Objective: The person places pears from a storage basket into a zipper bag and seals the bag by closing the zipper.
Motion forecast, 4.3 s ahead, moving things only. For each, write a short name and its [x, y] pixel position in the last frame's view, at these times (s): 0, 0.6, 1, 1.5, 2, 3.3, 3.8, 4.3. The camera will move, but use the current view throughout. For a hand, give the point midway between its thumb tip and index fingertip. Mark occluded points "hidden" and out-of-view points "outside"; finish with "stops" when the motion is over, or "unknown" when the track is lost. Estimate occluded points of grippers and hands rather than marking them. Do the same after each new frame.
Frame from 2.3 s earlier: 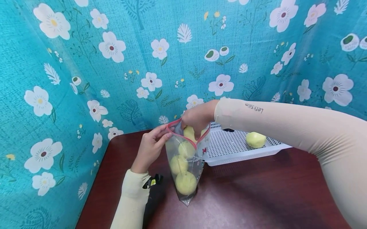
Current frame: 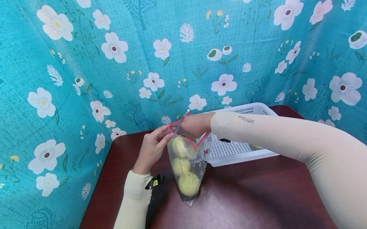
yellow-green pear: [262, 142] [262, 142] [262, 142] [262, 142] [262, 142] [259, 141] [257, 139] [252, 136]
right hand: [188, 141] [195, 137] [198, 130] [208, 123] [223, 118] [256, 139] [257, 138] [252, 139]

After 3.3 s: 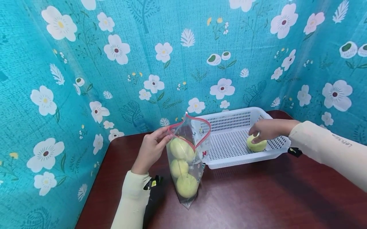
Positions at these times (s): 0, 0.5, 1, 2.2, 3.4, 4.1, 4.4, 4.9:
yellow-green pear: [256, 142] [255, 141] [250, 138] [255, 142] [259, 140] [254, 130] [252, 124] [247, 118]
right hand: [254, 141] [254, 140] [249, 142] [256, 145] [257, 141] [252, 132] [249, 126] [245, 120]

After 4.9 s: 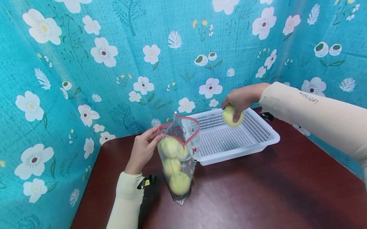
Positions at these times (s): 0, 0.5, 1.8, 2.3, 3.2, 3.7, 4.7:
yellow-green pear: [233, 116] [222, 110] [185, 115] [179, 128] [176, 147] [173, 159] [171, 164]
right hand: [232, 118] [221, 112] [183, 117] [178, 129] [176, 147] [174, 158] [174, 158]

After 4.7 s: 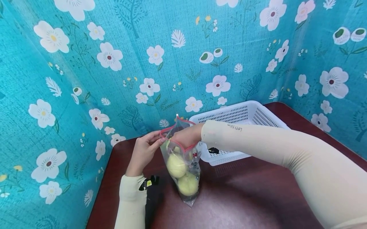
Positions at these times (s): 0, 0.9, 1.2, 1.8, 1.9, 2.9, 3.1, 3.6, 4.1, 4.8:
clear zipper bag with red seal: [182, 162] [182, 162] [182, 163] [183, 163] [183, 163] [184, 161] [185, 161] [181, 160] [172, 163] [168, 166]
yellow-green pear: [176, 147] [176, 147] [176, 147] [176, 147] [176, 147] [176, 147] [176, 147] [175, 147] [179, 152] [185, 168]
yellow-green pear: [177, 165] [178, 166] [178, 166] [178, 166] [178, 166] hidden hidden [178, 168] [167, 171] [161, 175]
left hand: [168, 136] [166, 136] [165, 135] [161, 138] [162, 141] [179, 147] [179, 147] [169, 150] [148, 156] [129, 156]
right hand: [180, 159] [184, 143] [182, 137] [179, 111] [181, 108] [176, 116] [175, 118] [176, 119] [181, 118] [205, 129]

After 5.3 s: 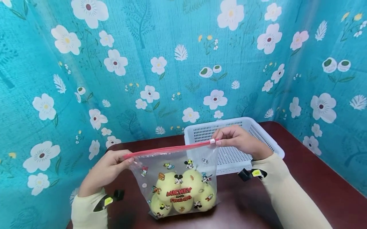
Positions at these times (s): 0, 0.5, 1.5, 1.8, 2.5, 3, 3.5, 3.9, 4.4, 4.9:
clear zipper bag with red seal: [177, 179] [179, 173] [184, 172] stops
yellow-green pear: [192, 181] [190, 175] [191, 176] [195, 176] stops
yellow-green pear: [169, 186] [171, 178] hidden hidden hidden hidden hidden hidden hidden hidden
left hand: [140, 160] [145, 149] [199, 139] [209, 138] [213, 140] [213, 141] [213, 142] [213, 143] [213, 145] [210, 144]
right hand: [218, 145] [214, 138] [212, 141] [213, 143] [214, 143] [214, 144] [215, 145] stops

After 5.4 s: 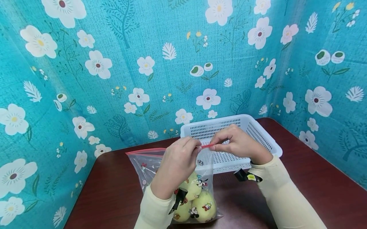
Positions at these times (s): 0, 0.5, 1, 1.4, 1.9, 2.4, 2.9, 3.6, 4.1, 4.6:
yellow-green pear: [192, 186] [192, 186] [191, 185] [192, 184] [192, 184] [193, 184] [194, 184] [196, 180] [198, 179] [199, 180]
right hand: [213, 150] [214, 150] [207, 148] [205, 147] [206, 148] [209, 148] [210, 146] [215, 145] [218, 144] [213, 144]

